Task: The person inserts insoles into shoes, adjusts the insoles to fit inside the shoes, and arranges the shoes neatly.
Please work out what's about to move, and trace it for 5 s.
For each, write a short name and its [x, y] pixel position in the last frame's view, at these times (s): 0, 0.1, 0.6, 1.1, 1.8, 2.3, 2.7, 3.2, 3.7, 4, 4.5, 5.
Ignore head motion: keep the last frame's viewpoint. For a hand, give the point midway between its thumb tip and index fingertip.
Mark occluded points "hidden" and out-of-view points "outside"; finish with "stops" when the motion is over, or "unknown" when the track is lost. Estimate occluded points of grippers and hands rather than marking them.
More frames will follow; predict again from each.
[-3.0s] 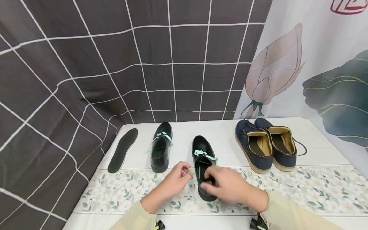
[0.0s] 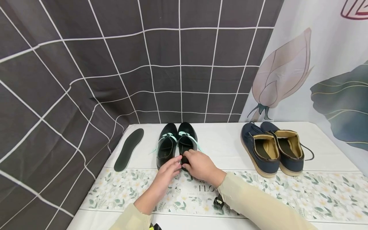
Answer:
black leather shoe with mint laces: [167, 145] [167, 145] [167, 145] [167, 146] [163, 145] [163, 145] [161, 144] [175, 141] [204, 148] [217, 154] [221, 164] [223, 167]
left hand: [182, 160] [180, 160] [158, 161] [150, 163] [147, 156] [155, 147] [153, 147] [164, 144] [192, 151] [207, 157] [217, 167] [218, 169]
right hand: [185, 162] [184, 158] [169, 162] [163, 163] [163, 171] [163, 171] [164, 174] [180, 178] [210, 188] [224, 192] [227, 198] [224, 185]

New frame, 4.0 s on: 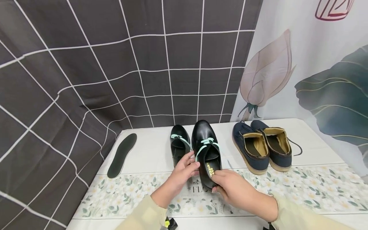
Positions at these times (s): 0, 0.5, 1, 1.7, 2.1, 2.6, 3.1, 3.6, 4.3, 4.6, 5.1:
black leather shoe with mint laces: [206, 153] [212, 164] [214, 166] stops
left hand: [198, 158] [209, 167] [210, 169] [209, 169] [209, 169] [211, 169] [211, 168] [201, 173] [150, 152] [137, 146] [126, 149]
right hand: [215, 191] [219, 197] [215, 184] [213, 161] [215, 154] [217, 155] stops

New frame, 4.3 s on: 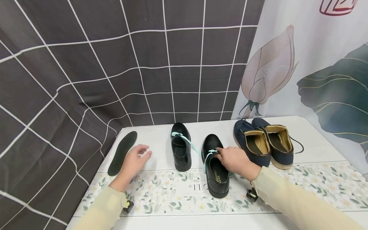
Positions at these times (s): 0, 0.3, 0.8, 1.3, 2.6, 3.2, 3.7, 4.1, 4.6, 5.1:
black leather shoe with mint laces: [215, 165] [215, 166] [215, 166] [215, 165] [215, 166] [215, 165] [215, 165] [216, 165] [215, 160] [214, 157]
black insole with green edge: [121, 153] [121, 153] [124, 149] [125, 150] [130, 167] [148, 178] [166, 187] [192, 200] [208, 198] [223, 196]
left hand: [151, 150] [138, 144] [127, 147] [129, 150] [131, 156] [155, 162] [171, 171] [198, 182] [213, 183] [221, 178]

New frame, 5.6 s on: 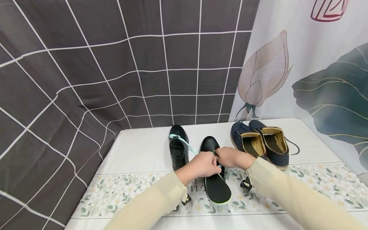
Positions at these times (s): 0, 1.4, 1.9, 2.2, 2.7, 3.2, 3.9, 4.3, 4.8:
black leather shoe with mint laces: [212, 157] [212, 161] [212, 161] [212, 161] [212, 162] [213, 161] [212, 161] [212, 161] [213, 165]
black insole with green edge: [216, 183] [215, 183] [217, 190] [215, 189] [216, 186] [216, 183] hidden hidden [217, 171]
left hand: [217, 171] [219, 171] [225, 171] [223, 176] [222, 173] [223, 171] [221, 181] [226, 178] [225, 187]

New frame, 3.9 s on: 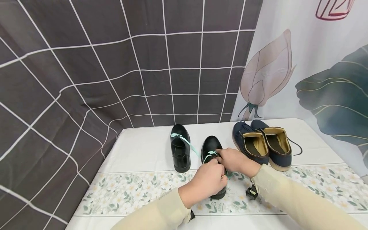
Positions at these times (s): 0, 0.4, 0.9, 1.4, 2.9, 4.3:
black leather shoe with mint laces: [214, 161] [214, 161] [215, 164] [214, 165] [212, 164] [169, 141]
left hand: [223, 181] [227, 178] [226, 187] [220, 176] [202, 165] [156, 145]
right hand: [217, 156] [218, 156] [217, 155] [219, 155] [218, 195] [178, 180]

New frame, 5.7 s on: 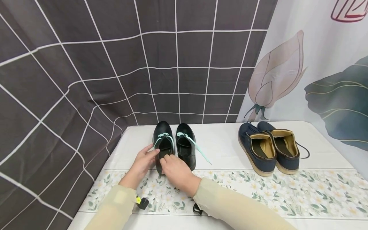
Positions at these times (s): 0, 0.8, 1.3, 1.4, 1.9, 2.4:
left hand: [157, 147] [162, 149] [161, 147] [161, 147] [161, 146] [169, 145]
right hand: [165, 168] [166, 165] [164, 164] [163, 163] [163, 163] [174, 160]

